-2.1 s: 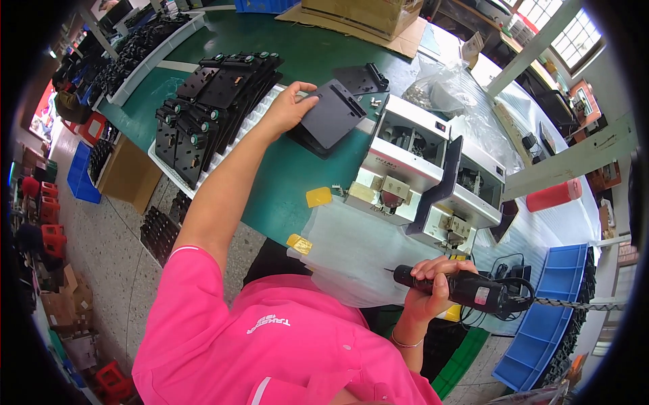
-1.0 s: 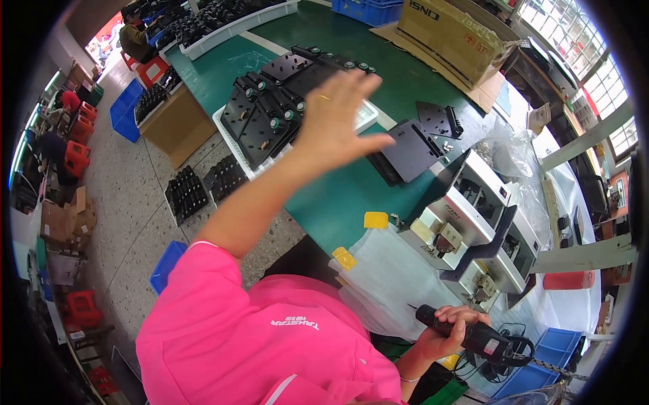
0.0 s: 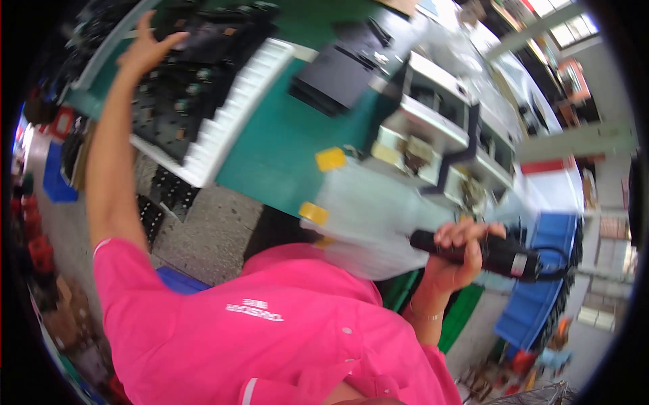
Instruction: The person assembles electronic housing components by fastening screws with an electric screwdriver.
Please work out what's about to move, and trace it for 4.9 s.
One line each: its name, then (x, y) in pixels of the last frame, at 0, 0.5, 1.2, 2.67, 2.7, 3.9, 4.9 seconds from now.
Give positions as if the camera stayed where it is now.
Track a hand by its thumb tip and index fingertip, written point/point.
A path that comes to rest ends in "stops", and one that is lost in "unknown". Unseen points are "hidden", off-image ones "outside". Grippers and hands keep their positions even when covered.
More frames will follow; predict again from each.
black electric screwdriver: (485, 253) (507, 214) (502, 197) (471, 239) (471, 239) (500, 209) (491, 144)
black housing plate with roller: (210, 38) (322, 192) (361, 215) (361, 202) stops
left hand: (179, 35)/(150, 13) (293, 240)/(311, 159) (334, 245)/(369, 198) (373, 239)/(382, 235) (373, 239)/(383, 235) (383, 238)/(385, 234) (379, 239)/(387, 233)
right hand: (475, 245)/(495, 222) (495, 191)/(528, 175) (485, 170)/(513, 156) (453, 227)/(480, 205) (452, 227)/(480, 205) (486, 181)/(519, 171) (453, 127)/(479, 108)

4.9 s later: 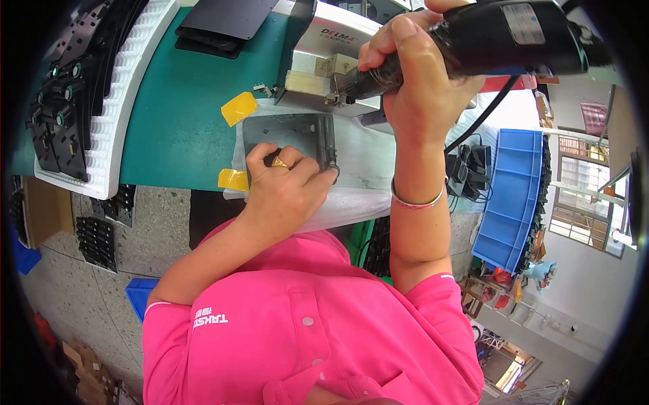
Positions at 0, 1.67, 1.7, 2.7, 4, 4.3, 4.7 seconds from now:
black electric screwdriver: (461, 46) (434, 215) (434, 210) (518, 180) (479, 188) (430, 190) (422, 191)
left hand: (322, 187)/(330, 177) (312, 178)/(326, 175) (311, 178)/(326, 176) (298, 178)/(322, 175) (283, 188)/(290, 175) (284, 185)/(287, 177) (287, 183)/(288, 180)
right hand: (397, 24)/outside (377, 193)/(421, 173) (378, 190)/(423, 170) (501, 149)/(529, 143) (482, 186)/(503, 146) (388, 181)/(426, 141) (371, 177)/(414, 139)

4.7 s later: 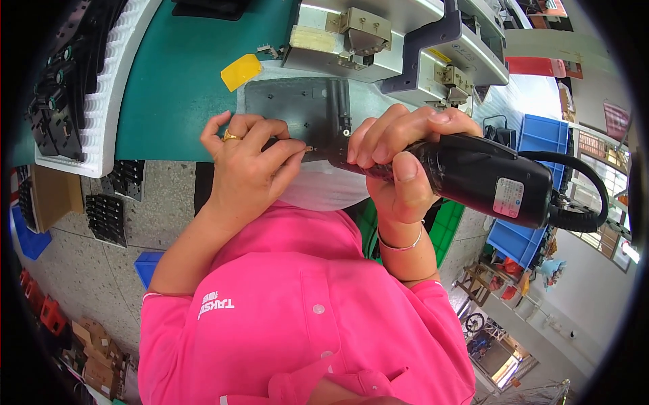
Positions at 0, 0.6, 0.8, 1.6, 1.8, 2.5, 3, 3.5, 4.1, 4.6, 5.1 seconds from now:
black electric screwdriver: (451, 172) (427, 165) (432, 132) (428, 161) (426, 157) (434, 181) (547, 175) (544, 173) (547, 171) (550, 139) (478, 175)
black housing plate with roller: (296, 117) (295, 115) (298, 116) (298, 117) (298, 116) (295, 111) (313, 117) stops
left hand: (295, 154)/(296, 150) (295, 158)/(298, 152) (295, 160)/(299, 152) (296, 161)/(300, 156) (296, 162)/(300, 155) (296, 160)/(297, 151) (304, 158)/(308, 149) (303, 158)/(306, 149) (302, 158)/(305, 149) (302, 159)/(305, 149) (306, 162)/(313, 124)
right hand: (391, 150)/(444, 109) (335, 153)/(387, 95) (370, 125)/(402, 70) (382, 155)/(437, 103) (373, 147)/(429, 100) (373, 160)/(426, 128) (542, 150)/(564, 143) (535, 140)/(560, 140) (539, 140)/(563, 140) (533, 109)/(555, 103) (453, 166)/(489, 121)

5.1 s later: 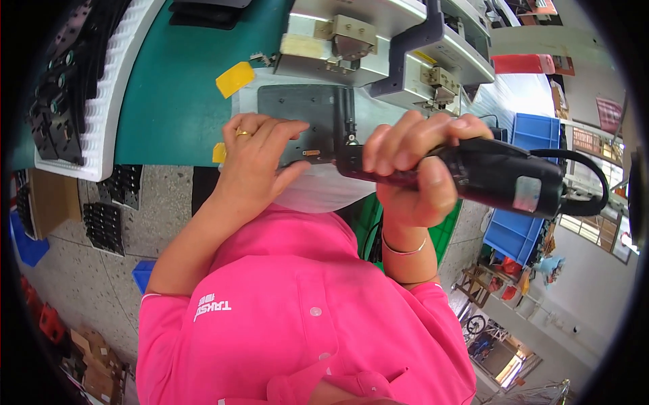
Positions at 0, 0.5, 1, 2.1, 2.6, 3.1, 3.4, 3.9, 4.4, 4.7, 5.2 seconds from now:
black electric screwdriver: (461, 170) (420, 170) (415, 170) (399, 185) (481, 181) (464, 174) (457, 170) (454, 174) (453, 171) (457, 172) (504, 158)
black housing plate with roller: (304, 122) (306, 120) (308, 120) (299, 123) (226, 141) outside outside outside outside stops
left hand: (297, 167)/(303, 130) (300, 168)/(304, 127) (300, 169)/(307, 125) (279, 171)/(286, 100) (204, 192)/(183, 139) unknown
right hand: (435, 163)/(471, 118) (355, 151)/(412, 108) (358, 155)/(412, 110) (322, 157)/(373, 135) (463, 171)/(484, 142) (437, 160)/(460, 137) (431, 157)/(456, 135) (431, 162)/(455, 139) (429, 159)/(453, 133) (443, 164)/(463, 136) (494, 139)/(522, 111)

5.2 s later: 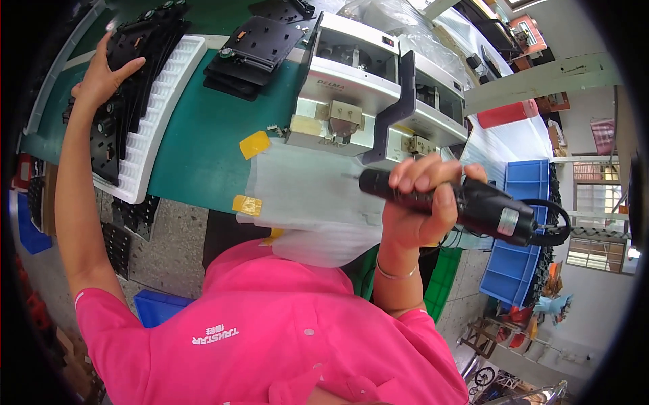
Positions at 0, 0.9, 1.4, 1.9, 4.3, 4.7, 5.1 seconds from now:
black electric screwdriver: (458, 204) (441, 143) (447, 145) (438, 207) (448, 151) (432, 106) (437, 205)
black housing plate with roller: (134, 49) (159, 70) (291, 196) (299, 188) (296, 179) stops
left hand: (137, 62)/(112, 31) (156, 117)/(116, 42) (272, 243)/(280, 185) (283, 229)/(299, 189) (315, 217)/(330, 212) (315, 216)/(330, 210) (312, 214)/(331, 207)
right hand: (445, 190)/(475, 163) (406, 116)/(450, 95) (403, 124)/(440, 94) (415, 191)/(450, 165) (423, 119)/(462, 99) (354, 87)/(395, 53) (414, 200)/(449, 157)

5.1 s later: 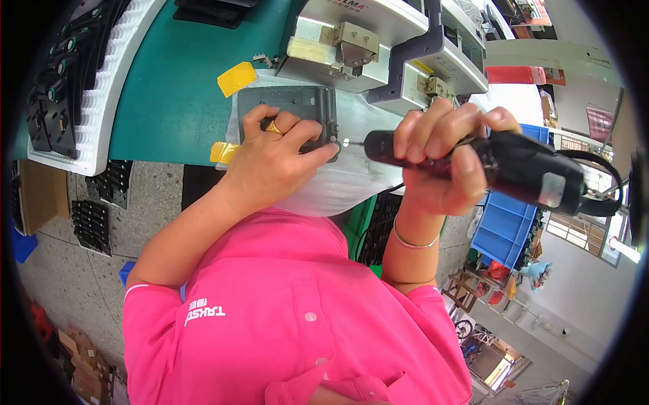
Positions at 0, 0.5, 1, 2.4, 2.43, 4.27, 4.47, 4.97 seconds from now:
black electric screwdriver: (487, 162) (456, 181) (454, 180) (526, 165) (526, 164) (527, 162) (529, 166) (530, 166)
right hand: (463, 152)/(501, 108) (417, 163)/(456, 128) (411, 161)/(455, 128) (519, 140)/(543, 135) (518, 140)/(542, 134) (514, 136)/(543, 128) (516, 140)/(545, 133) (518, 142)/(548, 134)

